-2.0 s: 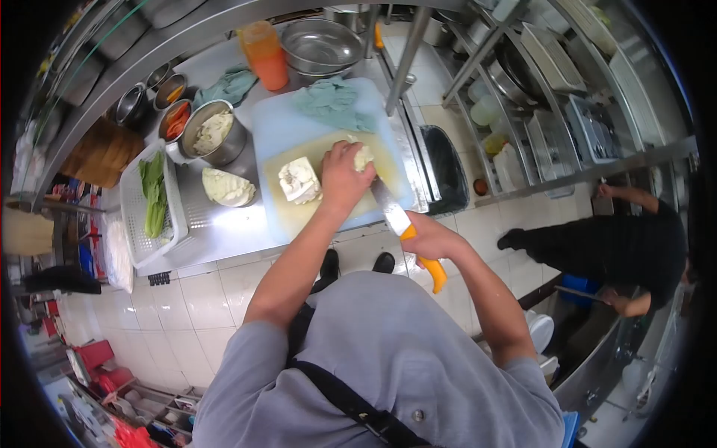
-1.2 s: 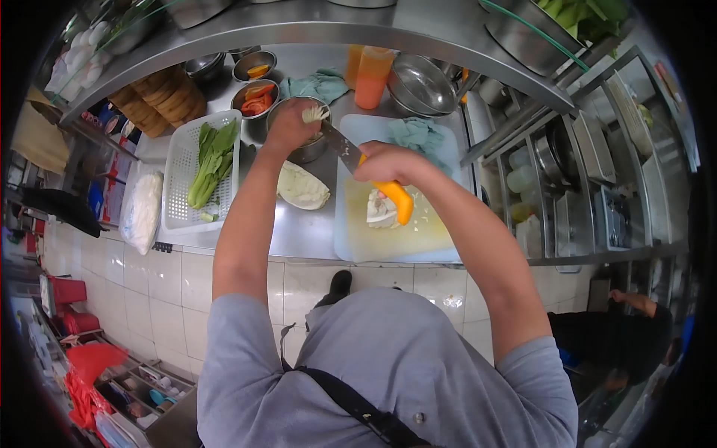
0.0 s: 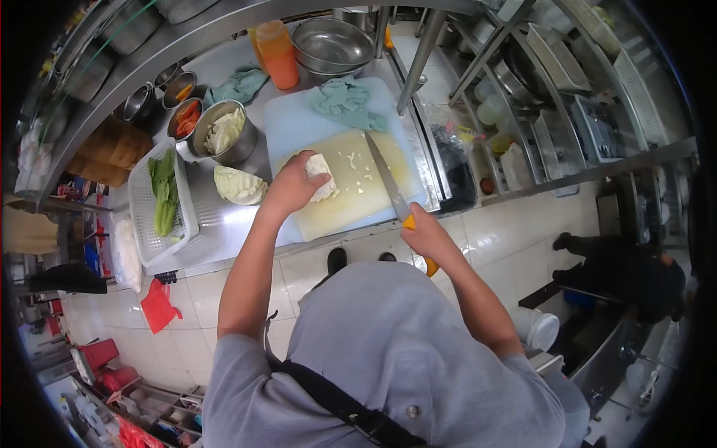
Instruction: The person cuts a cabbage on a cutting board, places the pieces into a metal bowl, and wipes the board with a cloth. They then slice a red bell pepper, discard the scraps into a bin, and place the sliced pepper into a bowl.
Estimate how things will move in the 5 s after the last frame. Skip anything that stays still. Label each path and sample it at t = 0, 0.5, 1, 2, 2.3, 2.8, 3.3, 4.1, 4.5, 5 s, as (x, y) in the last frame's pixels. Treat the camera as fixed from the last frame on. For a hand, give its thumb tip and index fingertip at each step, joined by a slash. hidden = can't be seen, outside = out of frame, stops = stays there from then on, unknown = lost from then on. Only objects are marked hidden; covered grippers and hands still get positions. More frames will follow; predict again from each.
knife with orange handle: (401, 206) (400, 205) (399, 204) (397, 202) (369, 191) (366, 199) (359, 199) (359, 187) (356, 193) (358, 200)
cabbage chunk: (320, 177) (320, 175) (318, 174) (328, 181) stops
left hand: (324, 178)/(313, 155) (326, 176)/(305, 146) (329, 172)/(301, 148) (322, 171)/(307, 165) (323, 176)/(322, 163) (324, 177)/(325, 162) (326, 179)/(326, 163) (325, 178)/(315, 163) (326, 178)/(318, 163) (327, 180)/(321, 164)
right hand: (407, 228)/(411, 213) (406, 230)/(410, 215) (408, 230)/(411, 215) (409, 226)/(413, 214) (394, 225)/(394, 211) (403, 245)/(400, 227) (385, 235)/(384, 221) (390, 230)/(389, 216) (393, 240)/(392, 227) (397, 250)/(393, 235)

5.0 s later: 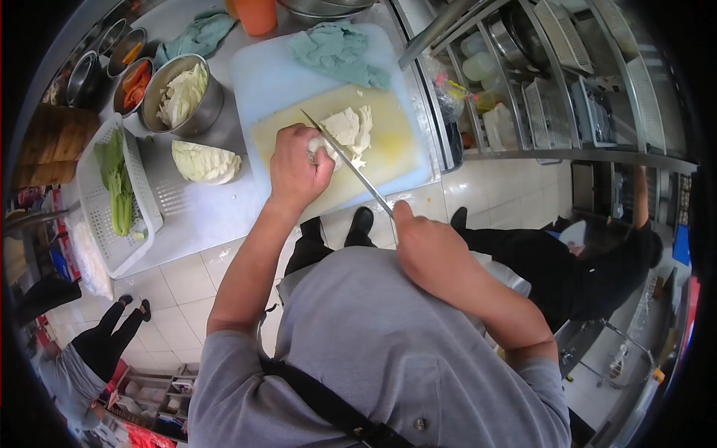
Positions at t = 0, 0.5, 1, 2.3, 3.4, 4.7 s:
knife with orange handle: (364, 180) (348, 173) (361, 169) (357, 164) (342, 180) (352, 194)
cabbage chunk: (323, 149) (322, 151) (311, 153) (311, 148) (283, 170) (305, 161)
left hand: (319, 151)/(313, 132) (322, 153)/(316, 134) (304, 154)/(295, 128) (318, 145)/(289, 128) (266, 156)/(259, 137) (299, 184)/(316, 166)
right hand: (413, 242)/(409, 225) (381, 217)/(376, 199) (377, 198)/(381, 184) (388, 207)/(389, 190) (379, 208)/(374, 193) (391, 240)/(389, 224)

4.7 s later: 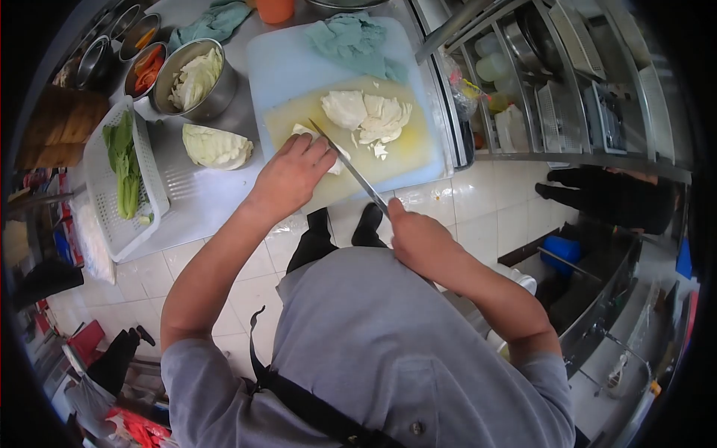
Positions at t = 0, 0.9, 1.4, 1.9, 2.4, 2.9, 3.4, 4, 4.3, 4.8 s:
knife with orange handle: (365, 185) (346, 174) (344, 181) (351, 184) (344, 175) (336, 171) (339, 177) (452, 177) stops
small cabbage piece: (344, 109) (344, 109) (344, 109) (344, 109) (344, 109) (344, 109) (344, 109) (344, 109) (353, 110) (336, 86)
left hand: (312, 172)/(329, 154) (303, 170)/(316, 155) (302, 169)/(317, 154) (293, 171)/(314, 153) (292, 168)/(304, 152) (294, 167)/(305, 151) (294, 167)/(303, 154) (354, 151)/(311, 120) (356, 127)/(316, 100) (323, 97)/(289, 77)
right hand: (402, 233)/(401, 217) (371, 223)/(374, 203) (371, 231)/(373, 210) (391, 236)/(389, 215) (383, 222)/(380, 203) (372, 211)/(369, 192) (379, 219)/(375, 200) (465, 211)/(469, 189) (470, 206)/(469, 188) (465, 206)/(457, 184)

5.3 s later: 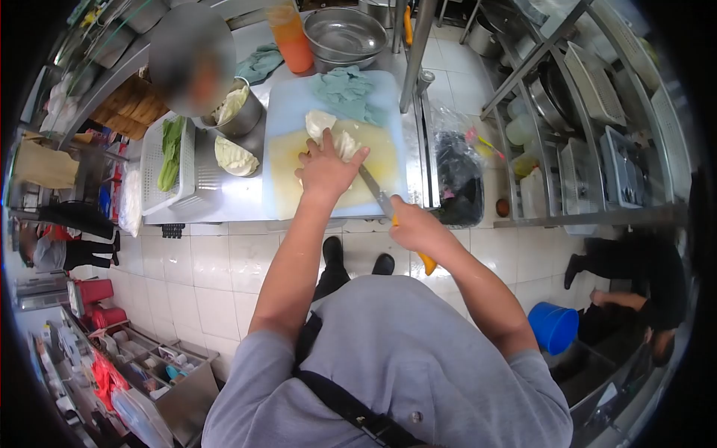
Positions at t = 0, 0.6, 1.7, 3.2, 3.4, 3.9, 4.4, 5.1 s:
knife with orange handle: (387, 206) (371, 211) (276, 122) (399, 207) (398, 205) (396, 204) (394, 211) (371, 199)
pile of sliced cabbage: (342, 148) (332, 145) (238, 101) hidden hidden hidden hidden hidden
left hand: (363, 151)/(323, 134) (342, 154)/(328, 129) (223, 83)/(217, 75) (304, 151)/(312, 143) (245, 94)/(246, 83) (311, 137)/(326, 117) (316, 133)/(318, 112) (318, 123)/(320, 123)
right hand: (398, 224)/(398, 208) (374, 237)/(371, 218) (275, 137)/(287, 117) (400, 235)/(403, 217) (399, 235)/(404, 217) (402, 233)/(410, 216) (403, 244)/(409, 229) (378, 228)/(384, 210)

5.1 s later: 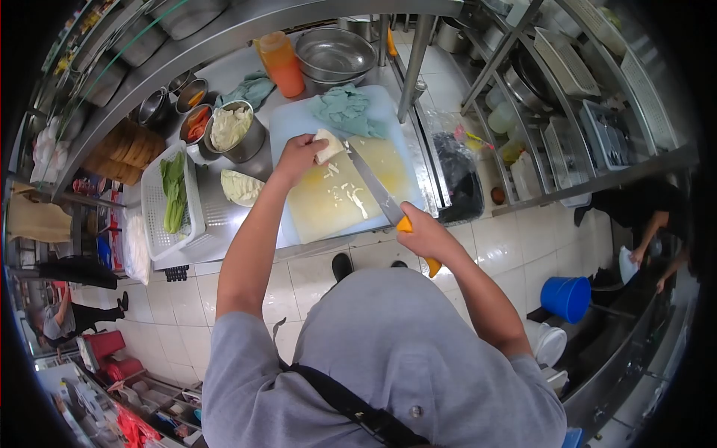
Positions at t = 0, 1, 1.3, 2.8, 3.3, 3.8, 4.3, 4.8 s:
knife with orange handle: (391, 208) (394, 205) (372, 214) (360, 208) (354, 200) (348, 202) (355, 207) (355, 211)
small cabbage piece: (327, 146) (320, 169) (330, 193) (332, 184) (332, 185) (329, 187) stops
left hand: (327, 144)/(327, 144) (304, 178)/(305, 160) (319, 208)/(321, 190) (325, 210)/(329, 195) stops
right hand: (403, 234)/(404, 217) (407, 234)/(409, 215) (391, 238)/(391, 222) (401, 241)/(392, 226) (385, 225)/(380, 214) (385, 234)/(378, 220) (397, 233)/(391, 220) (398, 237)/(388, 223)

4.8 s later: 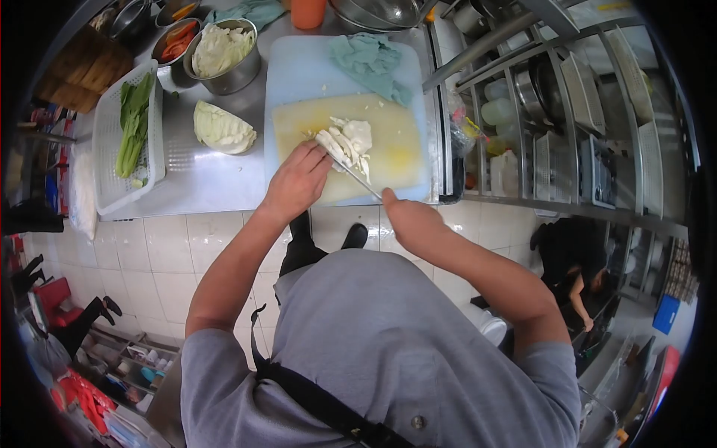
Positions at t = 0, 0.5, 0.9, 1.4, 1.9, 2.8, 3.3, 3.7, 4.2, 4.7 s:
knife with orange handle: (360, 181) (416, 168) (423, 178) (419, 177) (416, 191) (408, 188) (399, 191) (393, 196) (394, 212) (361, 178)
small cabbage piece: (335, 150) (361, 136) (361, 136) (361, 136) (359, 145) (351, 131) (361, 143) (359, 144) stops
handful of cabbage strips: hidden (346, 153) (340, 148) (230, 34) (228, 47) hidden hidden hidden hidden hidden
left hand: (323, 170)/(330, 157) (325, 159)/(348, 134) (324, 163)/(332, 136) (243, 63)/(232, 47) (346, 152)/(356, 138) (347, 140)/(342, 120) (350, 144)/(358, 128) (340, 143)/(354, 137) stops
right hand: (404, 221)/(395, 204) (426, 207)/(431, 182) (424, 207)/(432, 189) (422, 206)/(429, 187) (420, 219)/(427, 202) (414, 219)/(421, 201) (405, 217)/(410, 199) (401, 223)/(402, 199) (404, 244)/(404, 220) (364, 205)/(369, 186)

